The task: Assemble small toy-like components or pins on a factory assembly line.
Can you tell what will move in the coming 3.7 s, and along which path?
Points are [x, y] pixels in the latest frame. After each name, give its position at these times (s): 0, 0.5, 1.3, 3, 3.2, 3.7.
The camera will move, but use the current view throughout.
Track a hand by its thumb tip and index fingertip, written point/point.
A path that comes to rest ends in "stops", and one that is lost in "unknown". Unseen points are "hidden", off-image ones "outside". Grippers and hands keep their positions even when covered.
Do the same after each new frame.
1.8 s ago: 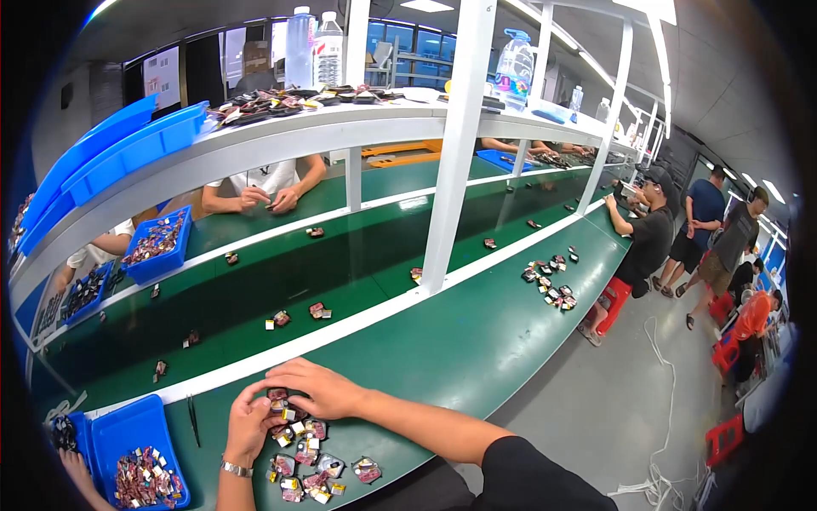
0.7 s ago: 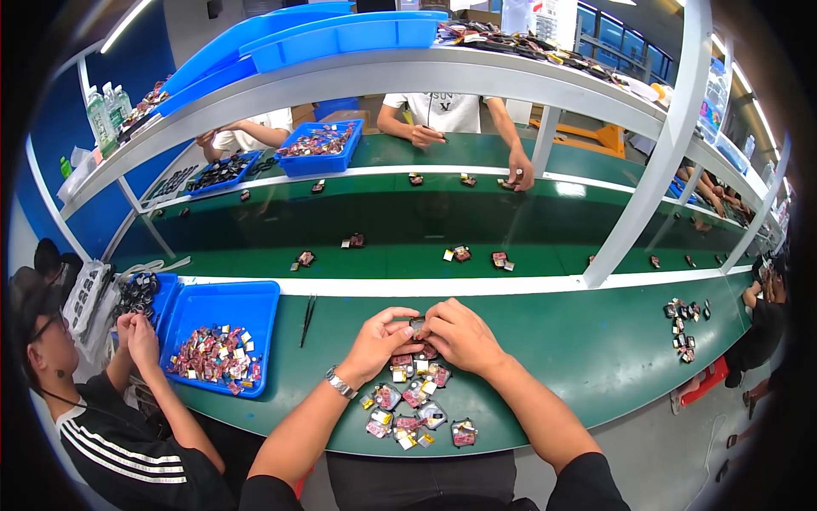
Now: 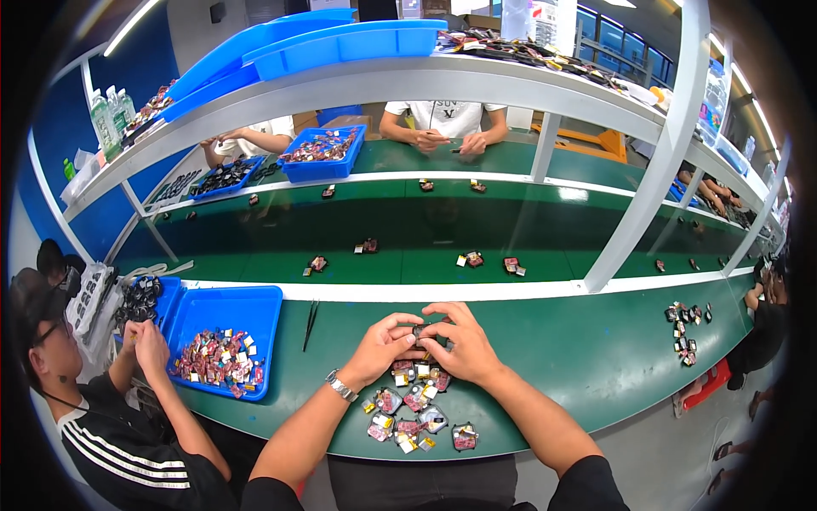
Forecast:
black toy module with red circuit board: [421, 335] [433, 334] [463, 326] [444, 326] [433, 327] [428, 331]

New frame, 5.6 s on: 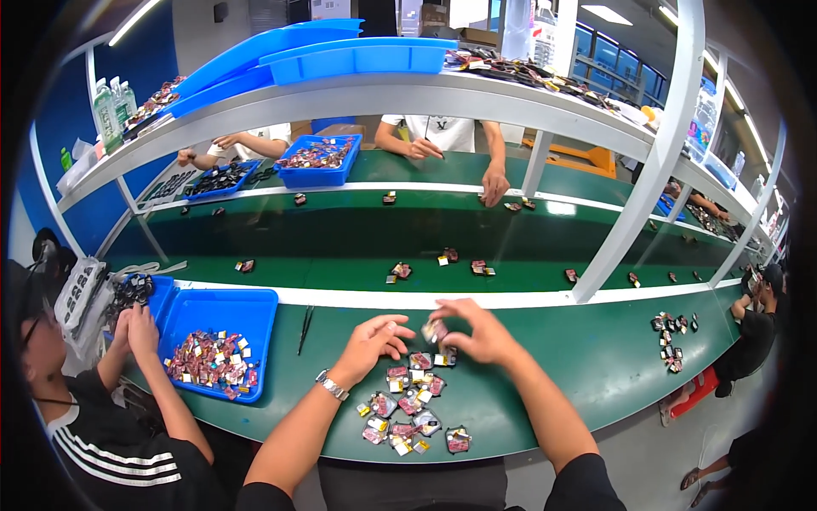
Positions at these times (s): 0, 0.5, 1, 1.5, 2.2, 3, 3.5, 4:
black toy module with red circuit board: [435, 331] [413, 340] stops
left hand: [392, 326]/[402, 319] [407, 337]/[415, 325] [407, 341]/[412, 327] [409, 347]/[413, 329] [405, 342]/[411, 329] stops
right hand: [447, 343]/[439, 301] [420, 346]/[420, 333] [426, 353]/[425, 345] [421, 354]/[418, 347] [418, 350]/[414, 342] [416, 352]/[409, 341] [414, 352]/[407, 340] [418, 343]/[417, 333]

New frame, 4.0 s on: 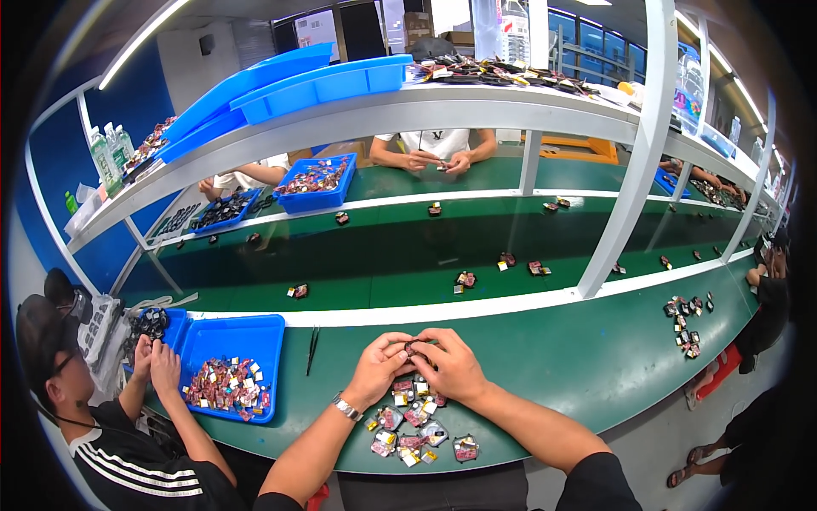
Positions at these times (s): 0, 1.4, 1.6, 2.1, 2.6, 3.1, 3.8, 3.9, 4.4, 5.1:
black toy module with red circuit board: [412, 349] [423, 283] stops
black toy module with red circuit board: [507, 261] hidden hidden [448, 322] [411, 359] [413, 352] [409, 356] [410, 355] [412, 353] [415, 348]
right hand: [419, 356]/[417, 346] [523, 251]/[537, 245] [520, 260]/[538, 255] [455, 337]/[455, 304] [426, 368]/[417, 352] [425, 361]/[424, 355] [421, 362]/[422, 355] [422, 361]/[423, 354] [420, 363]/[418, 356] [419, 365]/[412, 355]

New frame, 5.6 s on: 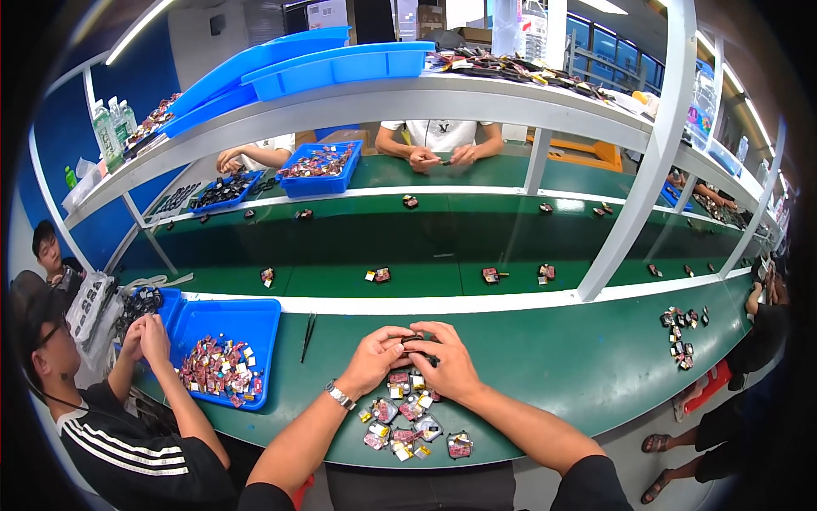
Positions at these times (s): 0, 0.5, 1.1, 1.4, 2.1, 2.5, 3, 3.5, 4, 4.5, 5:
black toy module with red circuit board: [415, 340] [411, 342] [418, 342] [423, 339] [464, 277] stops
black toy module with red circuit board: [546, 272] [546, 272] [546, 272] [546, 272] [546, 272] [511, 303] [472, 334] [415, 347] [417, 344] stops
right hand: [415, 357]/[407, 343] [417, 349]/[417, 340] [415, 347]/[416, 337] [416, 345]/[418, 335] [500, 250]/[497, 247] [568, 266]/[572, 265] [468, 329]/[463, 310] [425, 349]/[428, 333] [428, 351]/[424, 344] [422, 353]/[422, 349] [420, 357]/[419, 352]

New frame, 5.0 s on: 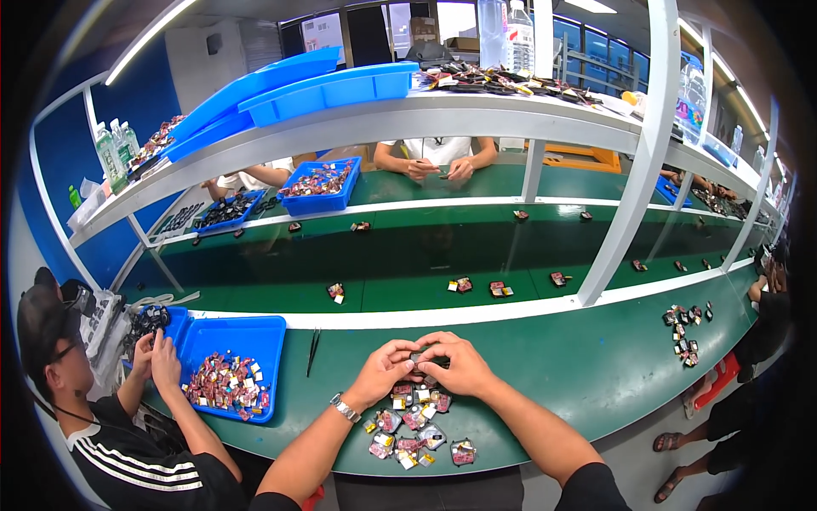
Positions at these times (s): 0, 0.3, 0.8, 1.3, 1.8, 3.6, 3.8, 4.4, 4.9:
black toy module with red circuit board: [420, 356] [418, 353] [416, 352] [419, 350] [413, 351] [463, 290] stops
black toy module with red circuit board: [461, 285] [461, 285] [461, 285] [461, 285] [461, 285] [461, 285] [461, 285] [506, 288] [387, 371]
left hand: [412, 363]/[418, 348] [409, 360]/[415, 345] [406, 358]/[410, 346] [406, 358]/[412, 345] [406, 355]/[413, 343] [403, 351]/[403, 336] [400, 354]/[402, 342] [403, 352]/[407, 343] [406, 352]/[417, 341]
right hand: [422, 368]/[421, 364] [420, 367]/[417, 360] [417, 369]/[411, 359] [420, 366]/[413, 356] [422, 359]/[419, 350] [460, 288]/[466, 283] [481, 282]/[486, 275] [504, 298]/[515, 277] [425, 365]/[417, 334]

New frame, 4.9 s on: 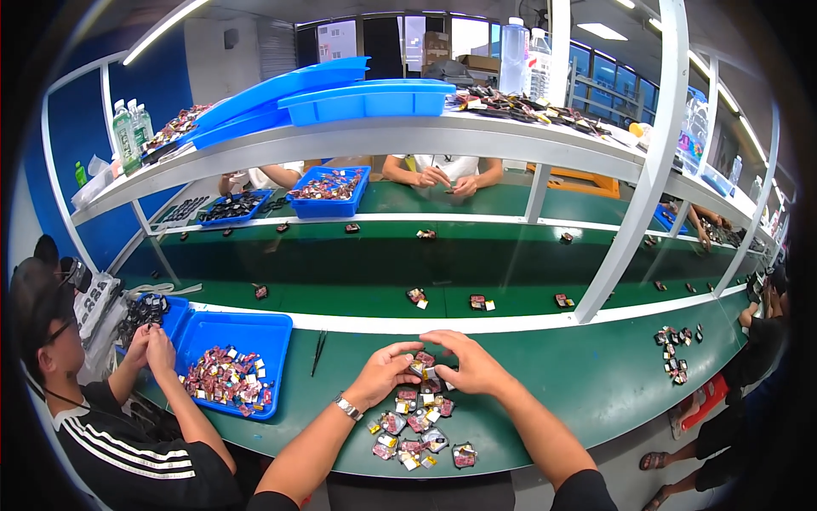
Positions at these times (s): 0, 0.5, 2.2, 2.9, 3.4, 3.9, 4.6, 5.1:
right hand: [431, 370]/[425, 339] [432, 364]/[423, 352] [427, 372]/[427, 367] [421, 373]/[417, 362] [423, 371]/[418, 361] [424, 369]/[420, 358] [424, 364]/[425, 356] [425, 361]/[427, 355]

